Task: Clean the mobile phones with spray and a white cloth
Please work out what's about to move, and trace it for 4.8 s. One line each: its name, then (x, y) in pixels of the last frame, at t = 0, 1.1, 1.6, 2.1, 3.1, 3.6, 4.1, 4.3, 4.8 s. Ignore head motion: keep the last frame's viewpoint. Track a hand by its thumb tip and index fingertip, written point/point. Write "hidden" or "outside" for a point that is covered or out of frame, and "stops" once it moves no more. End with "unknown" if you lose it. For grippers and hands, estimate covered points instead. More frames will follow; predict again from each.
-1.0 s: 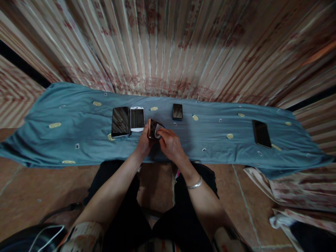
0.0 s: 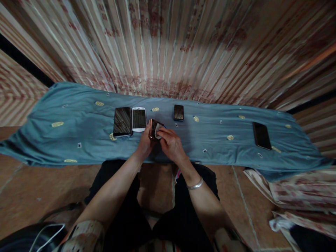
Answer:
black and gold folding phone: (155, 130) (154, 130) (150, 130) (146, 130) (149, 127) (150, 130) (149, 132) (149, 132) (153, 133)
small white cloth: (158, 131) (154, 131) (153, 130) (158, 132) (161, 136) (157, 133) (155, 134) (154, 135) (168, 129)
left hand: (150, 124)/(156, 125) (148, 125)/(154, 126) (144, 125)/(151, 126) (137, 121)/(143, 124) (150, 119)/(144, 121) (146, 123)/(147, 130) (145, 124)/(149, 131) (145, 124)/(149, 131) (143, 128)/(155, 127)
right hand: (162, 138)/(154, 133) (159, 138)/(149, 134) (158, 137)/(149, 133) (160, 133)/(153, 129) (164, 131)/(159, 132) (156, 137)/(151, 133) (155, 137)/(150, 134) (155, 136)/(150, 134) (166, 129)/(162, 128)

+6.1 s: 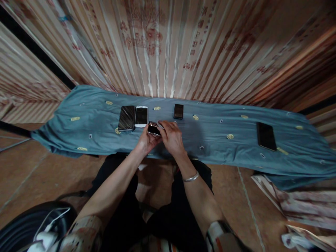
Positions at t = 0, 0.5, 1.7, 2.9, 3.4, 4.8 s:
black and gold folding phone: (154, 129) (160, 130) (168, 133) (162, 134) (160, 134) (166, 127)
small white cloth: (160, 126) (172, 120) (181, 118) (164, 115) (162, 116) (169, 110)
left hand: (149, 125)/(156, 124) (153, 126)/(164, 127) (160, 133)/(172, 135) (158, 132)/(164, 130) (157, 132)/(161, 126) (161, 127)/(166, 121)
right hand: (158, 127)/(156, 123) (171, 119)/(168, 118) (178, 115)/(176, 118) (168, 123)/(161, 115) (164, 124)/(158, 116) (168, 120)/(164, 111)

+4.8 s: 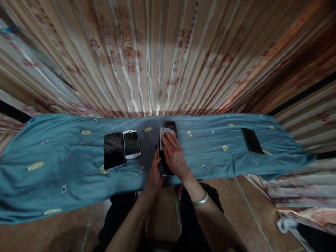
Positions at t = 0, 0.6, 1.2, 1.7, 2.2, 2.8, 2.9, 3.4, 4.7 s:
black and gold folding phone: (165, 154) (163, 154) (161, 153) (161, 155) (160, 156) (162, 157) (161, 157) stops
small white cloth: (165, 135) (162, 136) (163, 134) (164, 135) (160, 135) (161, 136) (159, 138) (158, 138) (156, 143)
left hand: (160, 156)/(162, 145) (156, 153)/(159, 145) (156, 154)/(159, 146) (156, 155)/(160, 148) (157, 157)/(159, 150) (158, 156)/(160, 149) (157, 156)/(160, 149) (158, 157)/(159, 149) (149, 154)/(157, 146)
right hand: (165, 147)/(160, 136) (163, 148)/(156, 137) (164, 144)/(158, 133) (166, 144)/(160, 134) (163, 145)/(156, 135) (164, 146)/(156, 135) (164, 146)/(155, 137) (162, 147)/(153, 140) (161, 151)/(151, 147)

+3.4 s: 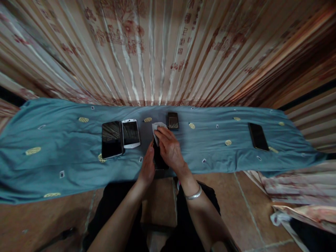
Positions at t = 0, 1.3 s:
left hand: (157, 148)/(158, 140) (147, 144)/(156, 137)
right hand: (161, 139)/(152, 131) (160, 142)/(149, 137)

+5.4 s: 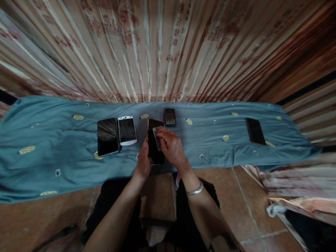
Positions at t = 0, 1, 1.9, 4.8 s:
black and gold folding phone: (155, 141) (157, 143) (161, 146) (153, 138)
small white cloth: (157, 136) (152, 133) (161, 126) (160, 136)
left hand: (145, 141)/(154, 134) (147, 141)/(154, 133) (153, 144)/(160, 137) (143, 135)/(154, 133)
right hand: (163, 138)/(153, 136) (158, 140)/(148, 141) (163, 135)/(154, 127) (165, 140)/(157, 137)

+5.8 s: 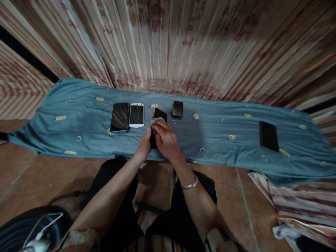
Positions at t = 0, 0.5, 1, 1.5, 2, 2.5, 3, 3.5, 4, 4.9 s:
black and gold folding phone: (158, 125) (159, 126) (162, 124) (168, 121) (173, 119) (175, 120) (167, 118) (161, 116) (155, 117) (152, 118)
small white cloth: (156, 122) (156, 123) (160, 124) (165, 121) (171, 121) (172, 123) (165, 125) (160, 125) (158, 123) (157, 124)
right hand: (158, 134)/(149, 127) (159, 136)/(149, 128) (161, 136)/(151, 130) (164, 134)/(155, 128) (169, 135)/(160, 129) (171, 135)/(162, 130) (167, 135)/(158, 129) (164, 134)/(155, 128) (161, 133)/(153, 123) (160, 133)/(152, 123)

